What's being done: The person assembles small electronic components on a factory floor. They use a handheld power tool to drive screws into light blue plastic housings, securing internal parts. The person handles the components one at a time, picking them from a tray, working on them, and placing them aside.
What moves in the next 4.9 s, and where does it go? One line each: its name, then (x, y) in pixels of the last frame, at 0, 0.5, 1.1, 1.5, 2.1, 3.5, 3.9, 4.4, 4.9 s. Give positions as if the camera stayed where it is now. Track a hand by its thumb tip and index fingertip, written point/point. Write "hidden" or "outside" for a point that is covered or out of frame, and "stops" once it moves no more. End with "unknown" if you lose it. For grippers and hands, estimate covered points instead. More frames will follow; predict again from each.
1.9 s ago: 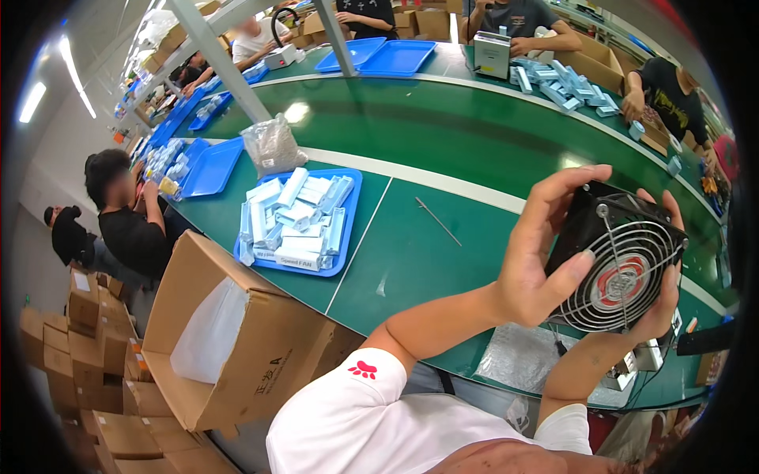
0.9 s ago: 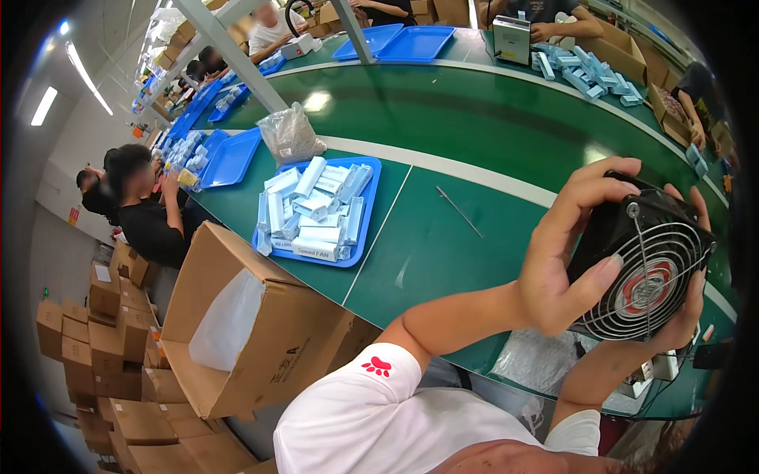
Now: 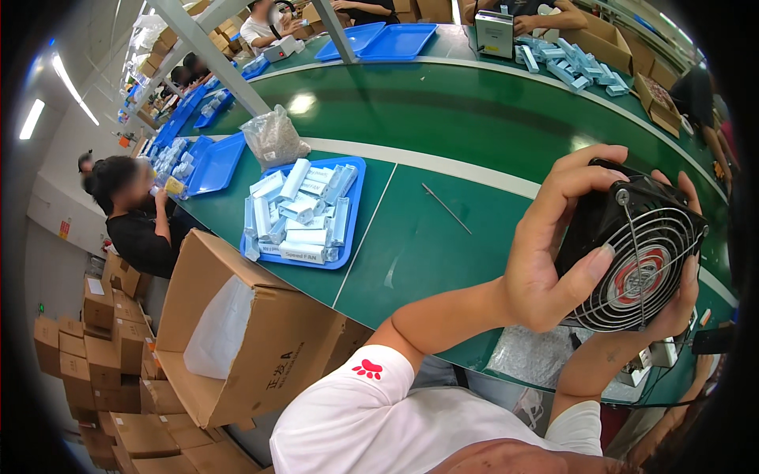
black square fan with wire grille: (629, 252) (630, 254) (630, 253) (630, 255) (629, 253) (627, 254) (611, 216) (580, 207) (606, 218)
left hand: (600, 272)/(611, 169) (598, 273)/(611, 172) (599, 267)/(615, 177) (599, 265)/(614, 175) (600, 265)/(614, 173) (596, 262)/(603, 165) (539, 163)/(536, 102) (569, 161)/(576, 171) (604, 174)/(603, 168)

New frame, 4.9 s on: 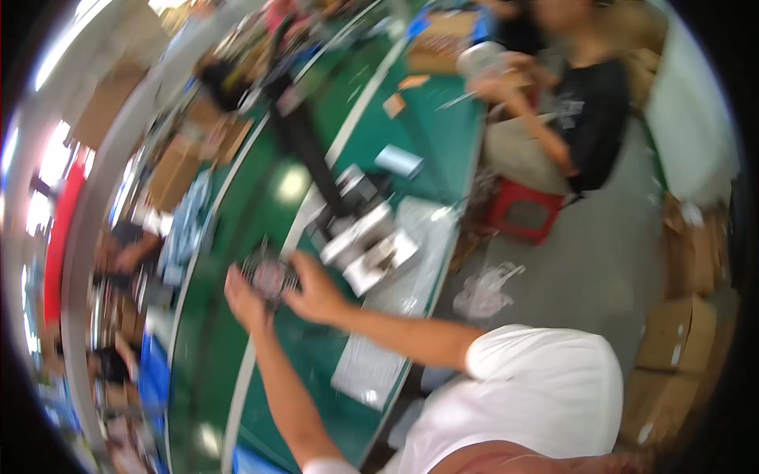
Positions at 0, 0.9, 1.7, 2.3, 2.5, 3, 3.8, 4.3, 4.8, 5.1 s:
black square fan with wire grille: (269, 277) (285, 253) stops
small black-handled screwdriver: (358, 335) (358, 335) (358, 335) (365, 334) (377, 330) (327, 376) (332, 384) (285, 392) hidden (58, 190)
slim black-handled hand tool: (325, 329) (325, 329) (322, 329) (311, 338) (329, 327) (310, 374) (322, 375) (284, 380) (25, 172) (69, 178)
left hand: (235, 274)/(236, 265) (263, 267)/(252, 261) (256, 375)/(257, 371) (314, 357)/(306, 352) (337, 327)/(331, 316) (330, 367)/(326, 364) (328, 372)/(332, 362) (284, 374)/(294, 363) (299, 373)/(298, 363) (314, 380)/(311, 373)
right hand: (288, 290)/(291, 254) (326, 329)/(317, 328) (329, 329)/(317, 323) (379, 321)/(366, 315) (389, 317)/(378, 313) (339, 362)/(325, 354) (340, 385)/(337, 379) (307, 372)/(292, 364) unknown

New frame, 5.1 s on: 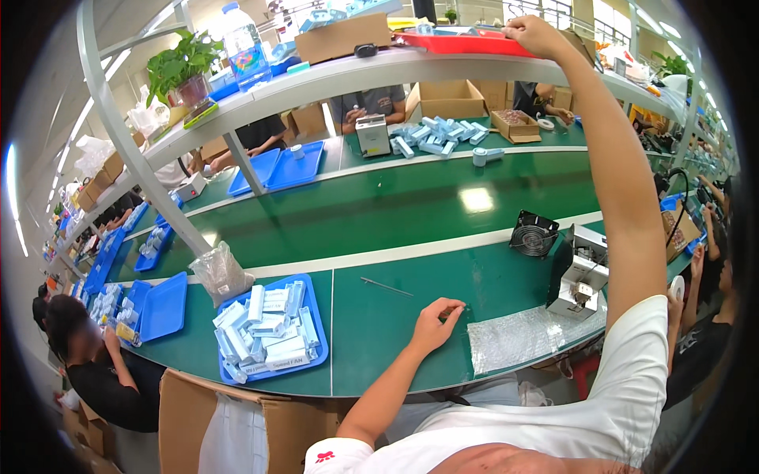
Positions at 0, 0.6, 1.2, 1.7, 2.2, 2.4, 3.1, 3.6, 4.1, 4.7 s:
thin metal rod: (387, 287) (387, 287) (369, 287) (491, 263) (499, 273) stops
left hand: (459, 310)/(462, 305) (394, 353)/(395, 349) (393, 354)/(393, 349) (396, 355)/(392, 357) (389, 351)/(391, 347) (396, 349)/(397, 344) (433, 290)/(433, 286) (434, 290)/(432, 289) (427, 290)/(425, 290) (534, 319)/(536, 293)
right hand: (503, 30)/(506, 27) (393, 262)/(391, 254) (368, 291)/(371, 284) (487, 264)/(494, 259) (495, 417)/(492, 412) (493, 394)/(504, 390) (504, 398)/(510, 398) (480, 393)/(481, 376) (482, 404)/(482, 402) (600, 292)/(603, 277)

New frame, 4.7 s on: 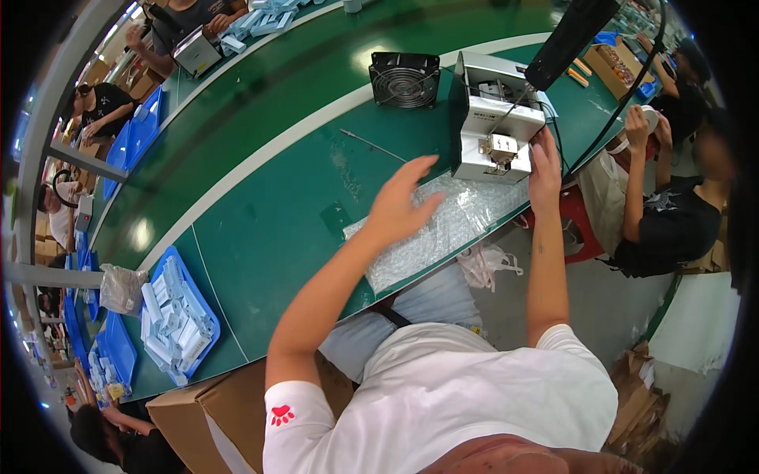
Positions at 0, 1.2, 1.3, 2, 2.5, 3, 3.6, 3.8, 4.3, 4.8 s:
left hand: (442, 198)/(434, 160) (365, 173)/(362, 156) (322, 167)/(321, 158) (308, 163)/(311, 160) (305, 164)/(310, 161) (305, 165)/(309, 160) (304, 166)/(309, 160) (304, 165)/(310, 160) (305, 168)/(310, 161) (297, 171)/(302, 164)
right hand: (535, 143)/(536, 122) (518, 193)/(540, 172) (470, 218)/(467, 206) (323, 194)/(320, 194) (318, 196)/(314, 194) (318, 196)/(316, 195) (318, 198)/(316, 196) (318, 196)/(317, 194) (318, 198)/(314, 193) (310, 206)/(305, 200)

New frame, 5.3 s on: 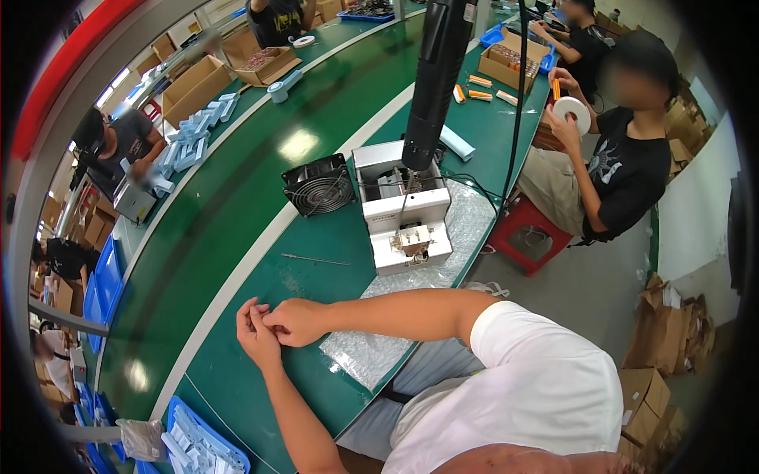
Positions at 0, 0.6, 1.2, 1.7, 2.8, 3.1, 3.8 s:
light blue handheld fan housing: hidden hidden hidden hidden (69, 253) (69, 253) (131, 335)
left hand: (252, 308)/(256, 300) (254, 308)/(256, 299) (258, 306)/(260, 297) (261, 301)/(263, 292) (260, 303)/(262, 294) (261, 303)/(263, 294) (162, 316)/(132, 320)

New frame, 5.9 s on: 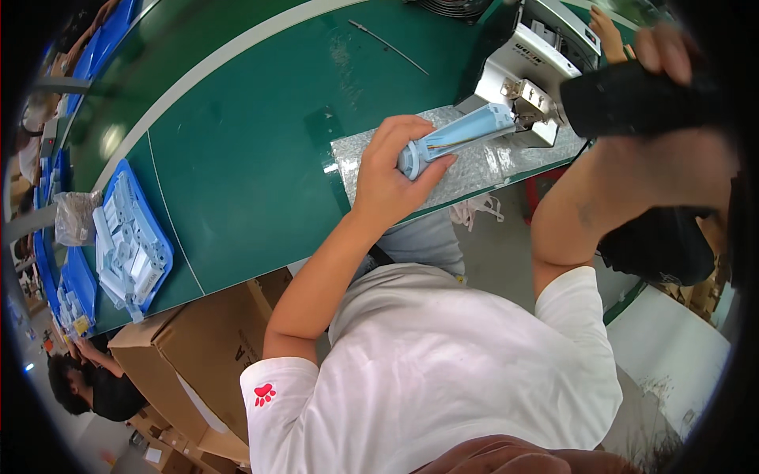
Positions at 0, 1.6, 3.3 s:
light blue handheld fan housing: (457, 137) (512, 130) (510, 137)
black electric screwdriver: (640, 98) (705, 126) (671, 45)
left hand: (445, 161)/(432, 133) (431, 158)/(418, 134) (426, 163)/(413, 139)

